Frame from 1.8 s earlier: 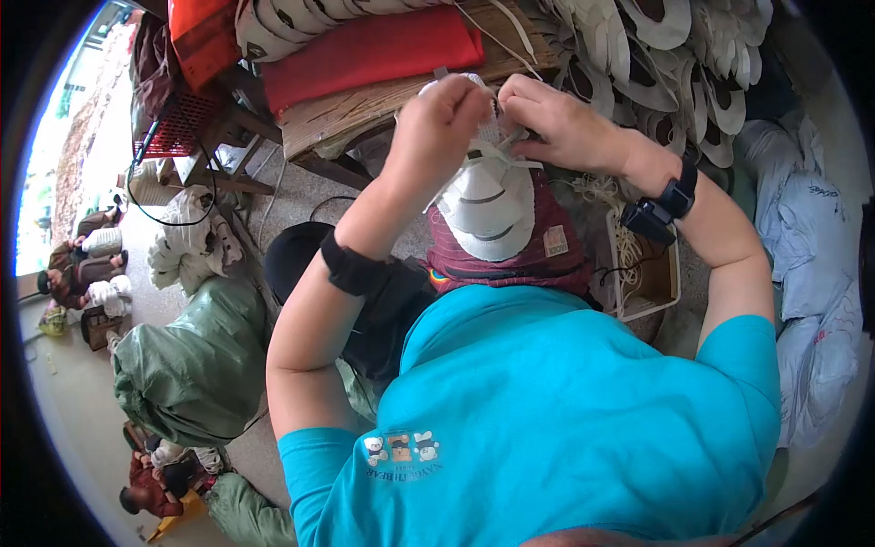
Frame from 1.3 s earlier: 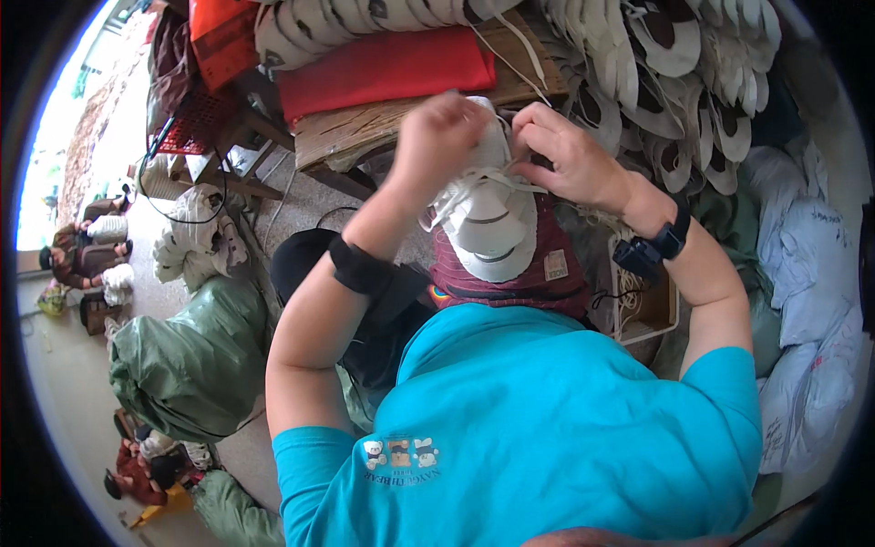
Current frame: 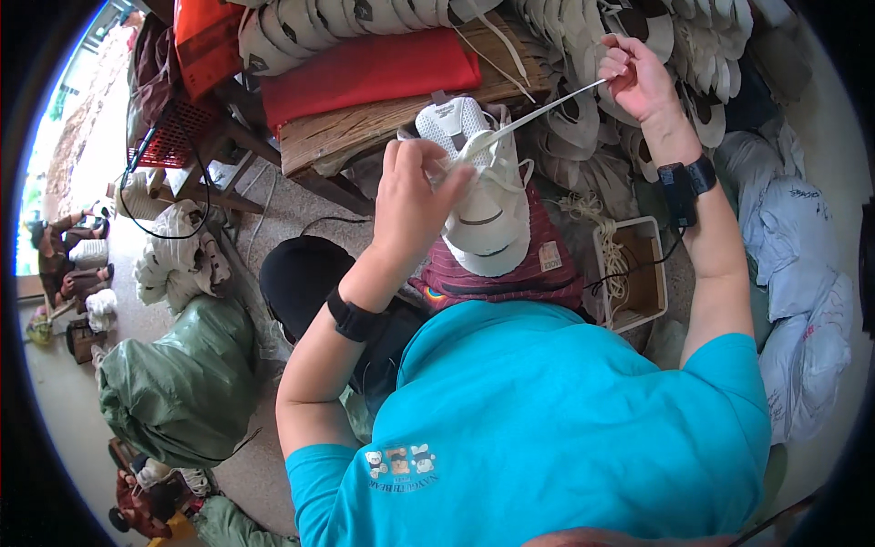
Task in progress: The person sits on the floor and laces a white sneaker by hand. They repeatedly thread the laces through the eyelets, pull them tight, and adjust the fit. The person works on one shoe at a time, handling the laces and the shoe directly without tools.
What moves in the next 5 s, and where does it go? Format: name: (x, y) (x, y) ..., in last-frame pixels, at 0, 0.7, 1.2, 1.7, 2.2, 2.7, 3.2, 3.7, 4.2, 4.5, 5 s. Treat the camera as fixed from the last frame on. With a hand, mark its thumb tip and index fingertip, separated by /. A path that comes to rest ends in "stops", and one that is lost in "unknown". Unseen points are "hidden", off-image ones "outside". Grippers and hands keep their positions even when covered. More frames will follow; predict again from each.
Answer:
white shoelace: (479, 148) (470, 155) (464, 160) (461, 161) (462, 168) (460, 165) (446, 166) (464, 170) (467, 170) stops
left hand: (465, 172)/(444, 157) (257, 143)/(273, 128) (162, 241)/(160, 232) (383, 157)/(394, 148) (407, 167)/(396, 168) (392, 180)/(406, 161) (374, 173)/(390, 164) (416, 171)/(432, 179) (424, 179)/(437, 184) (423, 169)/(431, 181) (439, 169)/(437, 144)
right hand: (617, 38)/(603, 38) (708, 32)/(707, 37) (741, 59)/(733, 53) (518, 119)/(510, 133) (506, 157)/(502, 175) (500, 150)/(514, 159) (481, 180)/(486, 163) (505, 161)/(508, 165) (516, 146)/(498, 123) (509, 151)/(509, 135) (498, 136)/(510, 141)

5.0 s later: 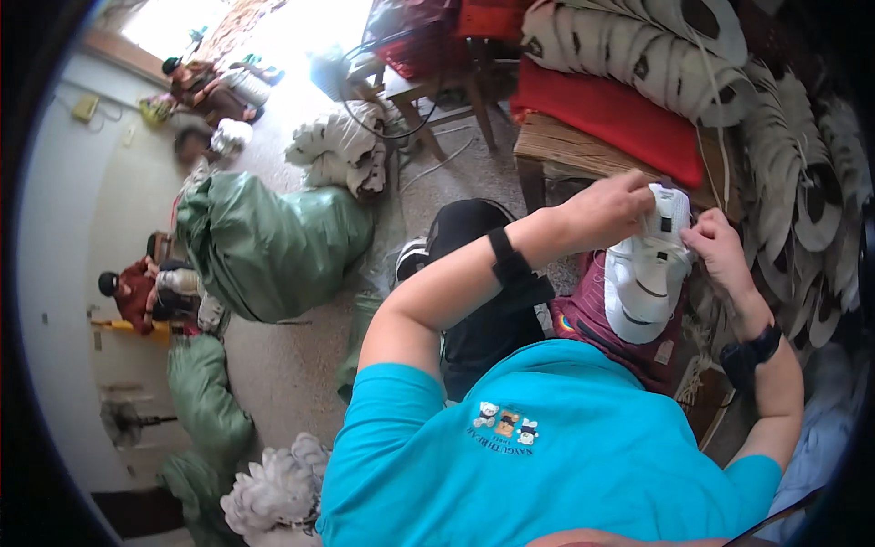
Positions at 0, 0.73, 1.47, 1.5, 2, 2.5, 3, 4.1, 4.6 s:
white sneaker upper: (647, 265) (659, 268) (649, 270) (648, 270) (649, 268) (648, 272) (654, 272) (667, 268) (665, 270)
left hand: (638, 232)/(648, 213) (679, 183)/(685, 195) (654, 217)/(660, 223) (654, 217)/(660, 223) (657, 217)/(657, 222) (646, 225)/(639, 217) (611, 196)/(624, 193) (643, 221)/(645, 215) (655, 223)/(659, 211)
right hand: (685, 234)/(690, 243) (691, 234)/(688, 231) (670, 233)/(673, 222) (671, 233)/(675, 221) (673, 235)/(678, 227) (666, 220)/(671, 205) (642, 186)/(642, 173) (697, 135)/(692, 135) (683, 176)/(688, 161)

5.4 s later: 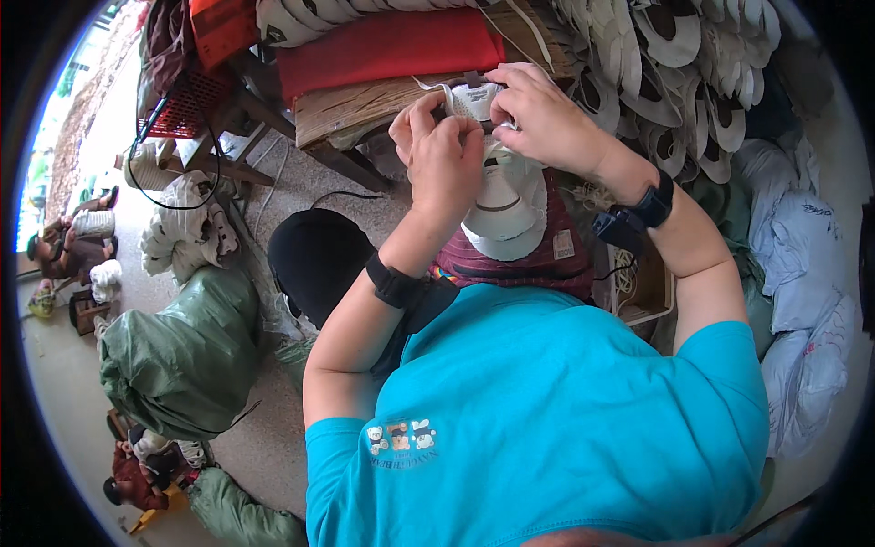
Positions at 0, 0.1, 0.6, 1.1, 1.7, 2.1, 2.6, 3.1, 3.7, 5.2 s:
left hand: (475, 134)/(470, 133) (471, 137)/(468, 131) (466, 140)/(463, 129) (467, 166)/(453, 146) (428, 159)/(423, 172) (429, 137)/(428, 133) (454, 153)/(447, 139) (455, 127)/(446, 118) (233, 134)/(227, 137) (441, 141)/(420, 132)
right hand: (503, 125)/(508, 115) (502, 125)/(505, 118) (506, 129)/(506, 121) (549, 64)/(555, 59) (660, 38)/(653, 28) (701, 47)/(702, 32) (502, 152)/(508, 139) (528, 144)/(532, 138) (520, 128)/(516, 112) (541, 115)/(536, 107)

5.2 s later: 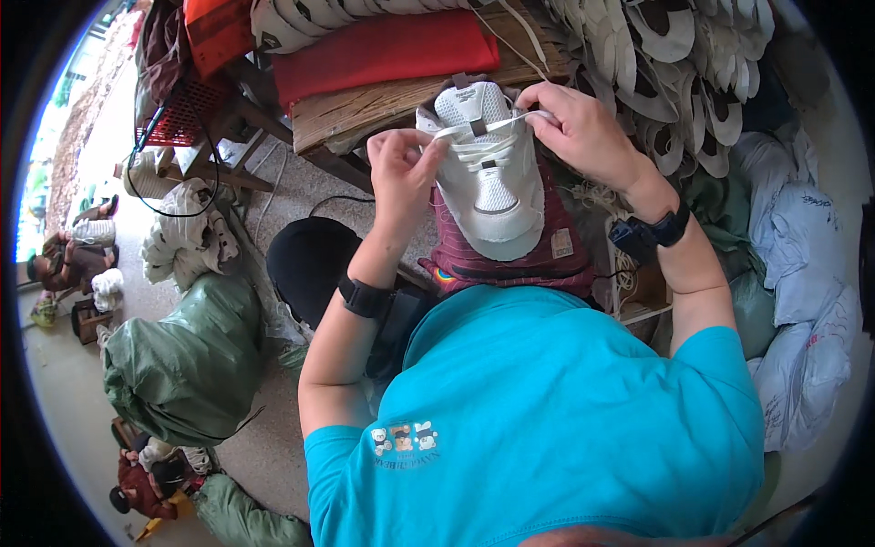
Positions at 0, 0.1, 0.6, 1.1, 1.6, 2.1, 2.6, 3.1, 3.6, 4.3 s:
left hand: (438, 143)/(417, 135) (435, 146)/(419, 141) (437, 150)/(432, 144) (403, 177)/(409, 184) (232, 198)/(233, 187) (220, 181)/(228, 170) (272, 164)/(273, 149) (427, 138)/(430, 137) (435, 138)/(425, 120) (432, 137)/(425, 126)
right hand: (536, 114)/(532, 107) (536, 108)/(533, 98) (509, 77)/(495, 68) (626, 43)/(607, 31) (832, 150)/(831, 178) unknown

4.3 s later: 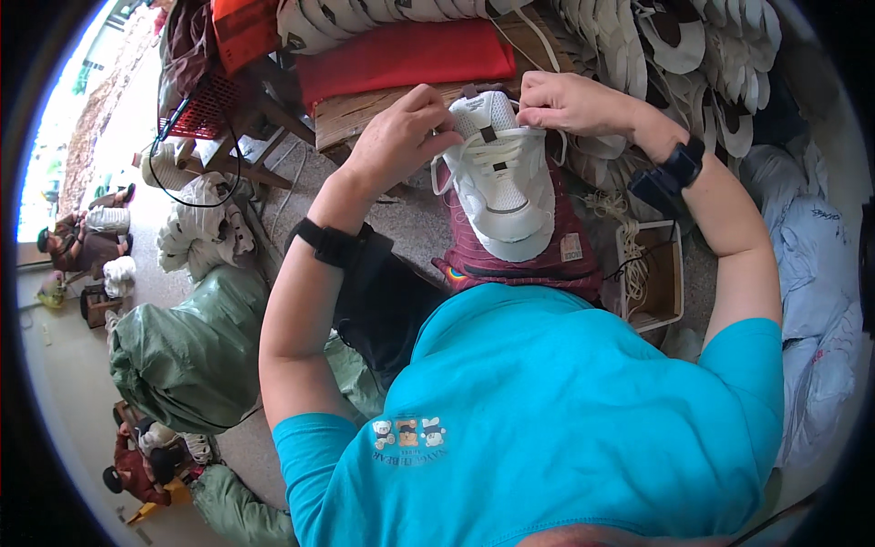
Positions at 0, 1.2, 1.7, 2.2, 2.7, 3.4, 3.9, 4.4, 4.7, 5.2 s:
white sneaker upper: (499, 175) (496, 172) (496, 172) (502, 171) (502, 172) (486, 181) (519, 175) (468, 180) (502, 175) (563, 140)
white shoelace: (494, 148) (487, 145) (493, 142) (494, 142) (496, 143) (493, 138) (559, 128) (495, 126) (504, 145) (496, 199)
left hand: (450, 140)/(444, 129) (443, 21)/(472, 36) (396, 91)/(412, 80) (423, 137)/(428, 132) (441, 144)/(433, 150) (457, 127)/(455, 123) (515, 98)/(508, 98) (445, 130)/(439, 118) (444, 119)/(451, 111) (472, 91)/(480, 63)
right hand: (532, 126)/(534, 117) (494, 28)/(479, 40) (536, 47)/(520, 54) (543, 130)/(545, 141) (537, 116)/(549, 127) (537, 122)/(537, 113) (558, 79)/(562, 82) (520, 54)/(511, 56) (528, 99)/(509, 113) (644, 80)/(536, 96)

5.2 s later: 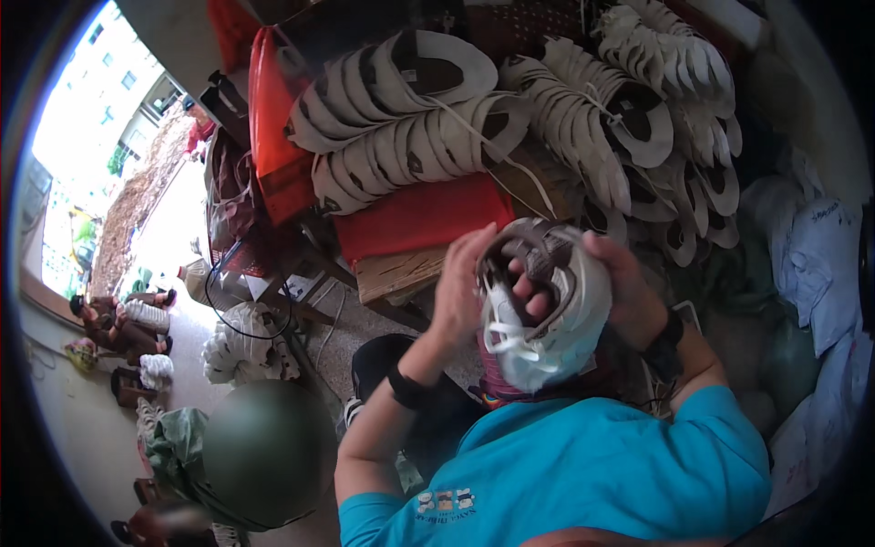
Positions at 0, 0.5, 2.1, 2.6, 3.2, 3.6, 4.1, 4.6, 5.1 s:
white sneaker upper: (541, 304) (564, 112) (452, 40) (472, 52) (471, 54) (467, 54) (463, 55) hidden hidden
white bundling string: (472, 130) (471, 123) hidden (469, 115) (474, 91) (462, 69) (487, 98) (525, 128) (547, 148)
left hand: (479, 258)/(484, 227) (439, 108)/(451, 108) (438, 117)/(445, 84) (433, 107)/(438, 101) (438, 104)/(442, 97) (440, 102)/(445, 97) (454, 105)/(456, 85) (317, 409)/(320, 406) (372, 437)/(369, 444)
right hand: (608, 219)/(528, 253) (560, 75)/(516, 93) (394, 78)/(437, 78) (460, 97)/(461, 94) (487, 112)/(482, 116) (485, 84)/(476, 100) (518, 108)/(511, 106) (521, 170)/(521, 156) (569, 160)/(571, 157)

